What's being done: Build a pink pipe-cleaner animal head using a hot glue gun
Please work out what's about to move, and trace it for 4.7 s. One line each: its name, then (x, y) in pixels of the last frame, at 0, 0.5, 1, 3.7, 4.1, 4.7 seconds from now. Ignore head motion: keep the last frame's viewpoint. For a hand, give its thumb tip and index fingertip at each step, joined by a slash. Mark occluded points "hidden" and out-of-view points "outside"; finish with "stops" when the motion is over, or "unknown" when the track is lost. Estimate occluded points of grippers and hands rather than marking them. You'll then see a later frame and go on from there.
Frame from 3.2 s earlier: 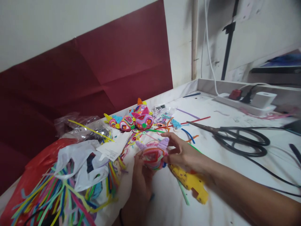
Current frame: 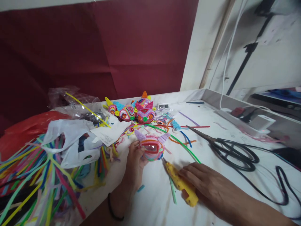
yellow hot glue gun: (182, 184) (190, 173) (199, 160) hidden (181, 192) (183, 194)

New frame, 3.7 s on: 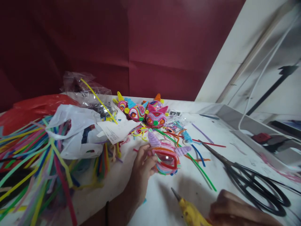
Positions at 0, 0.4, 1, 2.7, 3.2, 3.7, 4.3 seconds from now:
pink pipe-cleaner animal head with lilac ears: (166, 157) (167, 157) (169, 159) (156, 155) (160, 158) stops
yellow hot glue gun: hidden (189, 217) outside stops
left hand: (156, 156)/(152, 148) (157, 154)/(153, 146) (162, 157)/(159, 147) unknown

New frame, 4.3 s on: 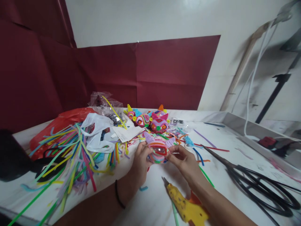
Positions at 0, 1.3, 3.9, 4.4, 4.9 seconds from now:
right hand: (165, 153)/(169, 152) (169, 151)/(167, 150) (167, 157)/(169, 161) (166, 157)/(166, 161) (166, 159)/(164, 157)

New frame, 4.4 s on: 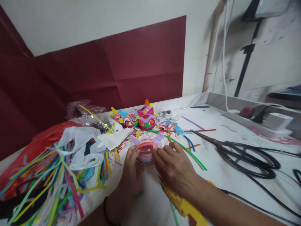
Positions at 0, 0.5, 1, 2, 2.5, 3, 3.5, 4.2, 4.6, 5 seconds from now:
right hand: (155, 157)/(155, 161) (155, 159)/(153, 157) (156, 162)/(153, 155) (156, 163)/(153, 157) (156, 163)/(153, 158) (156, 164)/(151, 158) (154, 161)/(148, 154) (157, 157)/(146, 155) (169, 167)/(163, 170) (190, 206)/(182, 196)

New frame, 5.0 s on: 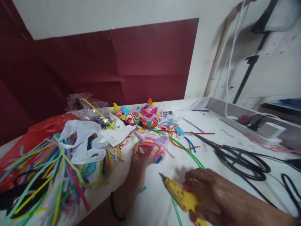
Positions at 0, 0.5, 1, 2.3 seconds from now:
pink pipe-cleaner animal head with lilac ears: (151, 149) (153, 148) (153, 149) (157, 153)
right hand: (194, 202)/(187, 193) (203, 198)/(181, 179) (173, 170)/(159, 156) (175, 180)/(159, 161)

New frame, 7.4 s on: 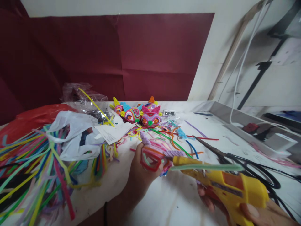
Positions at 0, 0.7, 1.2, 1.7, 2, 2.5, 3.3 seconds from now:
yellow hot glue gun: hidden hidden (198, 203) (233, 213) stops
left hand: (162, 161)/(149, 145) (160, 158)/(148, 145) (158, 155)/(146, 144) (161, 160)/(149, 146) (162, 159)/(150, 147) (160, 159)/(151, 149) (163, 163)/(148, 146)

